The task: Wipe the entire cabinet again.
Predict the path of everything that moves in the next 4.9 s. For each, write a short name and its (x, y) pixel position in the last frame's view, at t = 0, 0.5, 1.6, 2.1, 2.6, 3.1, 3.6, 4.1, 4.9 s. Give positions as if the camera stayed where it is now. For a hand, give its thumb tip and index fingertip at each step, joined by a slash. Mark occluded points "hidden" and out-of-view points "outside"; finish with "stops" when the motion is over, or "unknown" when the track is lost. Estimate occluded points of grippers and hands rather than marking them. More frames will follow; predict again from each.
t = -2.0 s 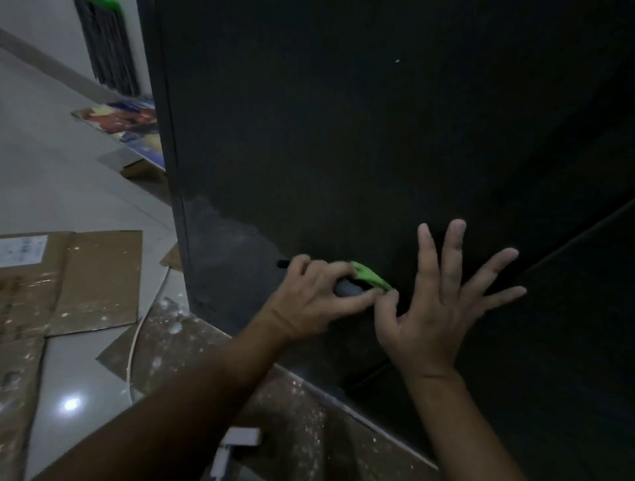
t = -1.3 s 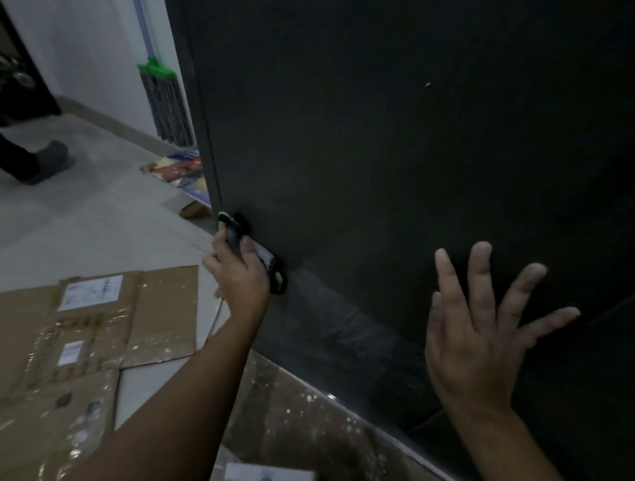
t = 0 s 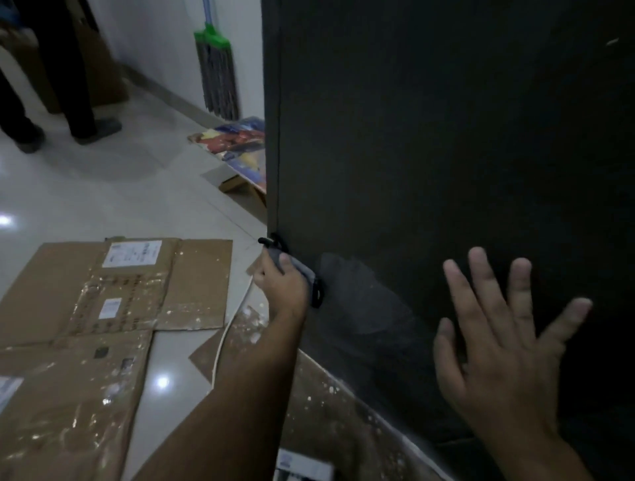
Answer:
green and gray cleaning cloth: (295, 268) (283, 296) hidden (273, 320) (296, 343) (325, 280) (308, 249) (347, 263) (406, 324)
left hand: (280, 254)/(268, 246) (270, 290)/(259, 284) unknown
right hand: (452, 321)/(466, 257) (405, 294)/(385, 240) (325, 247)/(308, 213) (319, 244)/(313, 212) (327, 246)/(324, 224) (452, 267)/(430, 215) (549, 359)/(535, 302) (537, 343)/(528, 286) (526, 347)/(514, 291)

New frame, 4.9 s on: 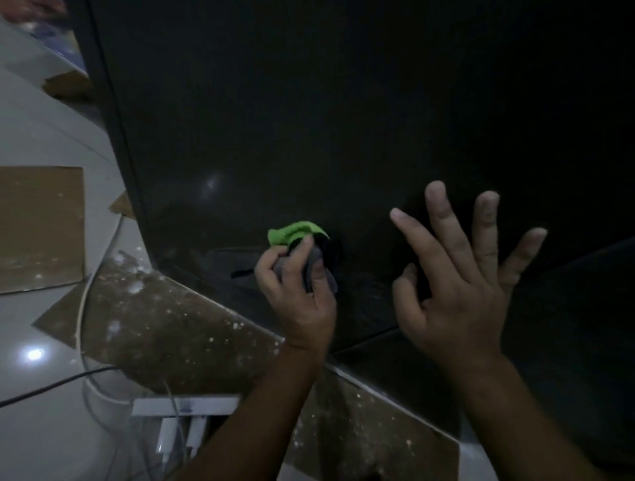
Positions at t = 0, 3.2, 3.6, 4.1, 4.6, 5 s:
green and gray cleaning cloth: (303, 250) (321, 360) (303, 344) (369, 342) (334, 350) (291, 350)
left hand: (313, 253)/(304, 235) (317, 356)/(305, 345) (300, 334)/(281, 324) (376, 358)/(372, 337) (335, 360)/(340, 349) (305, 366)/(308, 358)
right hand: (415, 256)/(408, 200) (374, 323)/(379, 273) (390, 333)/(386, 284) (424, 353)/(426, 304) (388, 357)/(394, 309) (390, 350)/(387, 305)

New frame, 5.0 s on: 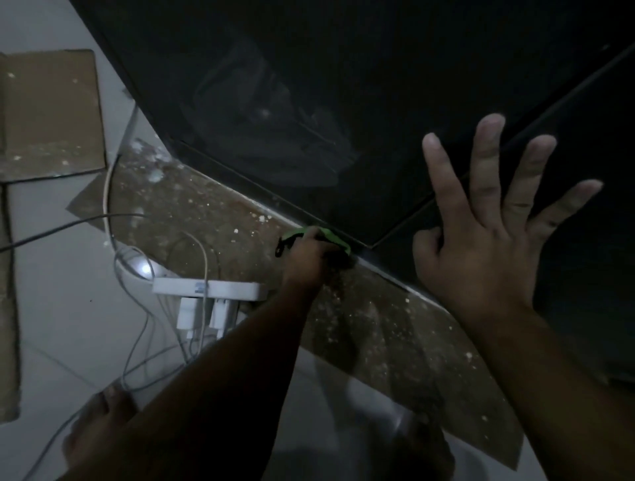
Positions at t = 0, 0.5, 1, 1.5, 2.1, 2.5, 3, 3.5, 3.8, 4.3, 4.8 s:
green and gray cleaning cloth: (322, 243) (269, 210) (218, 106) (263, 162) (290, 112) (298, 190) (304, 127) (201, 130) (243, 186) (239, 75) outside
left hand: (339, 261)/(343, 254) (261, 215)/(270, 201) (200, 88)/(177, 79) (267, 155)/(248, 141) (311, 129)/(294, 98) (309, 200)/(303, 183) (315, 124)/(302, 106) (180, 109)/(174, 107) (224, 163)/(230, 170) (239, 64)/(209, 45) outside
right hand: (445, 218)/(444, 130) (444, 220)/(443, 130) (423, 218)/(437, 123) (411, 218)/(414, 133) (411, 218)/(412, 132) (414, 217)/(412, 134) (386, 212)/(390, 117) (374, 218)/(375, 126) (372, 223)/(368, 142) (375, 224)/(372, 136) outside

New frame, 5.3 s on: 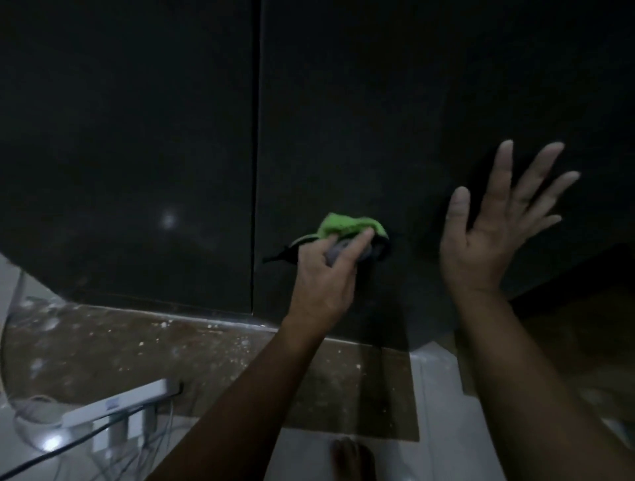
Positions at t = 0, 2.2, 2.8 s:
green and gray cleaning cloth: (347, 240) (335, 221) (448, 85)
left hand: (355, 258)/(359, 224) (247, 212)/(256, 196) (293, 167)/(264, 116)
right hand: (465, 182)/(516, 142) (329, 222)/(317, 187) (428, 112)/(420, 47)

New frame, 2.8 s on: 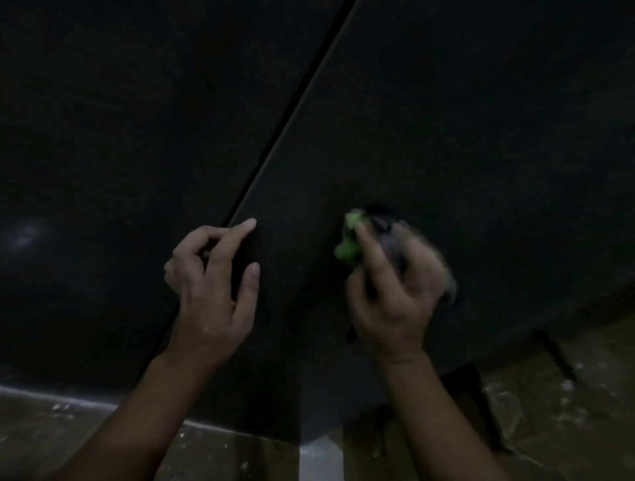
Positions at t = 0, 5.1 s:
green and gray cleaning cloth: (387, 246) (578, 290)
left hand: (253, 264)/(241, 219) (438, 252)/(536, 176)
right hand: (370, 256)/(374, 218) (596, 291)/(629, 284)

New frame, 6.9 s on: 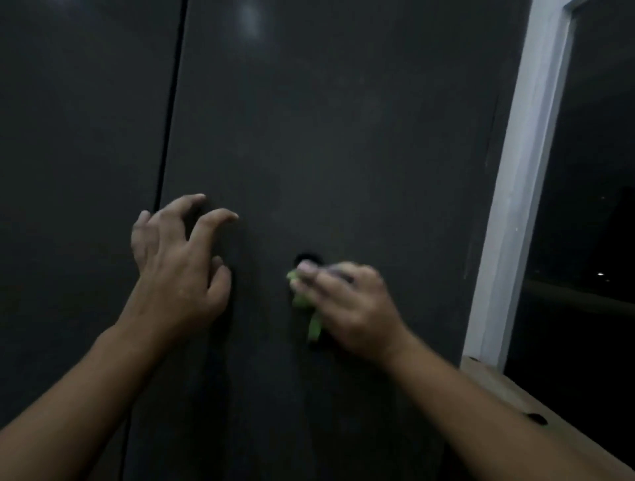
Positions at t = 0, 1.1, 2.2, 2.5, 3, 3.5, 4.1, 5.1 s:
green and gray cleaning cloth: (313, 293) (230, 177) outside outside outside outside (315, 5) (470, 176)
left hand: (221, 268)/(228, 215) (119, 175)/(157, 130) outside outside outside outside outside (385, 53)/(381, 26)
right hand: (316, 293)/(298, 277) (215, 185)/(185, 171) outside outside outside outside (322, 1)/outside (452, 183)/(443, 168)

